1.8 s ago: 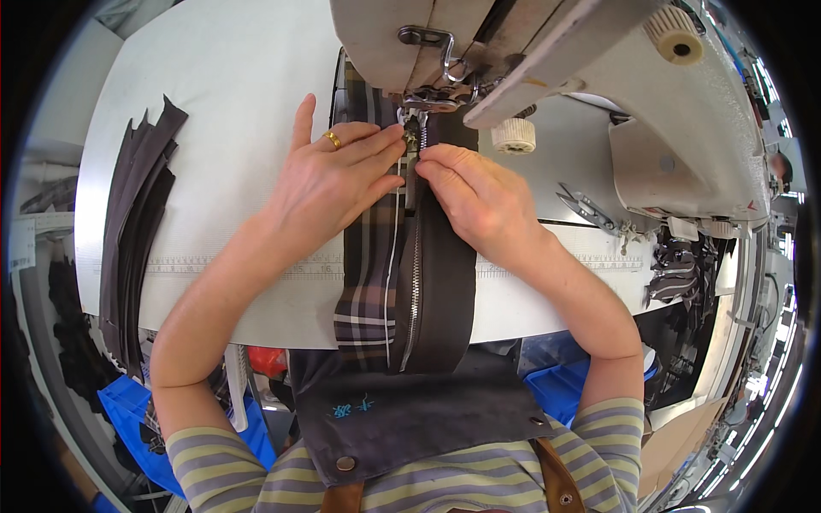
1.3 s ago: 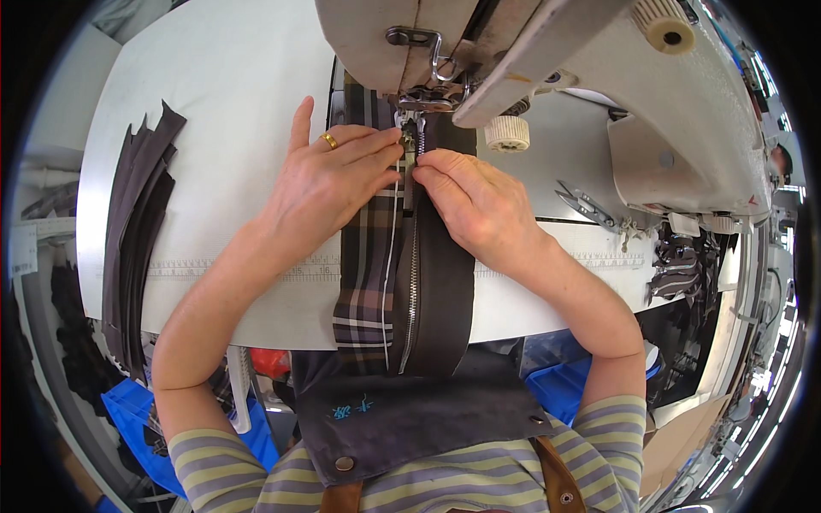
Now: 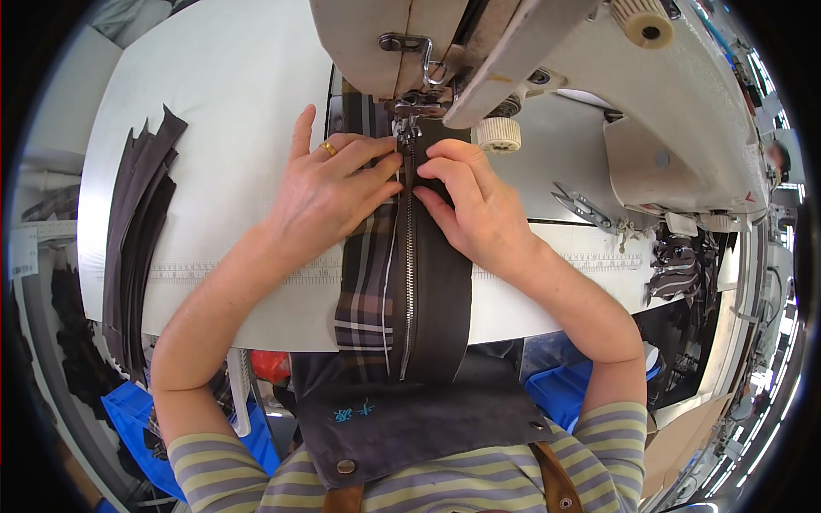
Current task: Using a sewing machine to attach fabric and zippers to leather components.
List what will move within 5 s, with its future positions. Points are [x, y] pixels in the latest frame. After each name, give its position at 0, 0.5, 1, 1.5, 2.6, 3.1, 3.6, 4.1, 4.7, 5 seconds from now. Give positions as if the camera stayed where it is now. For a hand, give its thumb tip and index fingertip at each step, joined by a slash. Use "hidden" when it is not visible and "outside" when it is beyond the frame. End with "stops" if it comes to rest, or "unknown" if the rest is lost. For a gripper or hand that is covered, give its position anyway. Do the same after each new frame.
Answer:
dark leather strip: hidden hidden hidden hidden [65, 313] [274, 300] [288, 332] [351, 253] [349, 249] [346, 247]
left hand: [387, 186]/[392, 161] [381, 189]/[379, 174] [372, 182]/[393, 144] [378, 170]/[388, 145] [32, 229]/[55, 159] [285, 239]/[292, 217] [269, 326]/[298, 287] [343, 175]/[384, 145] [355, 175]/[391, 151] [353, 175]/[388, 149]
right hand: [426, 192]/[427, 172] [412, 199]/[407, 165] [409, 204]/[406, 166] [406, 202]/[403, 167] [419, 192]/[409, 164] [414, 190]/[402, 164] [413, 196]/[403, 167] [408, 202]/[411, 170] [416, 194]/[419, 157] [411, 193]/[416, 158]

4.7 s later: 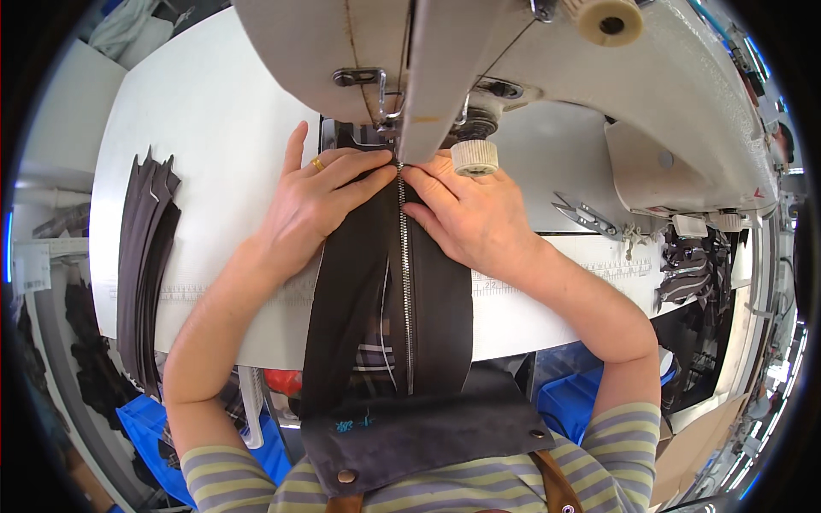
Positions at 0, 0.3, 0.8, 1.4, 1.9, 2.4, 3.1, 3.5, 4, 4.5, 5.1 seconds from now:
left hand: [352, 196]/[385, 170] [350, 196]/[382, 168] [346, 191]/[381, 166] [340, 200]/[394, 171] [352, 198]/[388, 176] [348, 199]/[392, 173] [344, 210]/[395, 173] [348, 206]/[396, 170] [349, 207]/[400, 161] [369, 210]/[396, 162] [372, 218]/[382, 163]
right hand: [413, 212]/[413, 175] [409, 212]/[410, 176] [410, 212]/[412, 177] [428, 167]/[409, 157] [436, 191]/[419, 164] [437, 188]/[420, 163] [415, 194]/[421, 145] [417, 196]/[425, 146] [422, 201]/[436, 141] [782, 172]/[779, 172] [532, 183]/[522, 162]

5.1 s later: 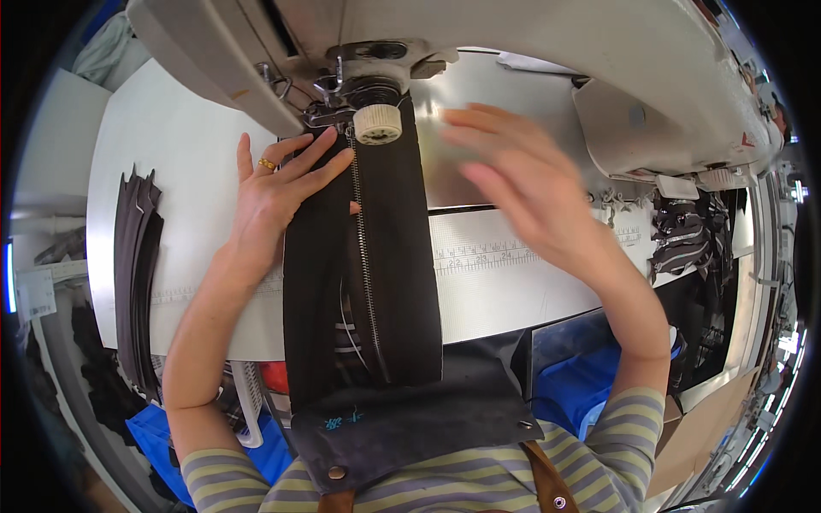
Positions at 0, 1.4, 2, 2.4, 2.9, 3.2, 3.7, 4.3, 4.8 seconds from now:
dark leather strip: [313, 256] [327, 258] [328, 258] [328, 259] [333, 257] stops
metal scissors: hidden [429, 154] [436, 155] [483, 140] [534, 126] stops
left hand: [342, 208]/[346, 153] [343, 203]/[357, 152] [325, 197]/[357, 150] [332, 198]/[356, 150] [321, 198]/[357, 150] [319, 198]/[358, 150] [317, 196]/[359, 149] [310, 200]/[359, 153] [308, 199]/[360, 162]
right hand: [492, 156]/[481, 135] [400, 122]/[415, 139] [430, 102]/[427, 119] [455, 121]/[460, 107] [394, 120]/[405, 113] [418, 113]/[426, 112] [376, 134]/[382, 124] [377, 134]/[380, 118] [376, 134]/[380, 116]

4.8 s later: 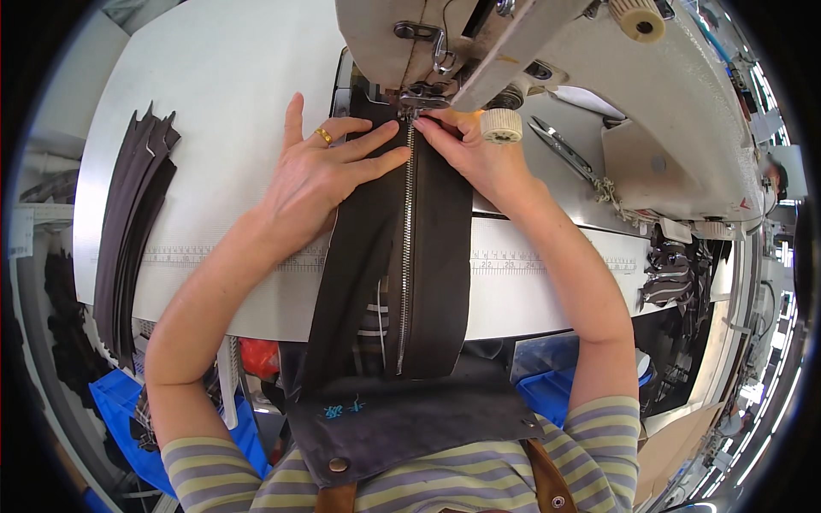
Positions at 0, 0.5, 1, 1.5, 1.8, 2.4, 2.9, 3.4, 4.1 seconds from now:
dark leather strip: [359, 241] [360, 236] [359, 236] [311, 239] [355, 254] [360, 252] [348, 263] [372, 287] [371, 251]
left hand: [338, 177]/[402, 150] [374, 179]/[403, 138] [342, 171]/[402, 136] [355, 232]/[338, 158] [365, 310]/[382, 252] [350, 323]/[383, 295] [355, 337]/[375, 313] [343, 324]/[380, 283] [351, 319]/[381, 301]
right hand: [420, 127]/[424, 110] [429, 118]/[437, 114] [450, 148]/[416, 113] [469, 311]/[460, 219] [464, 325]/[421, 304] [422, 313]/[413, 280] [411, 345]/[400, 311] [415, 356]/[402, 328] [418, 352]/[400, 317]

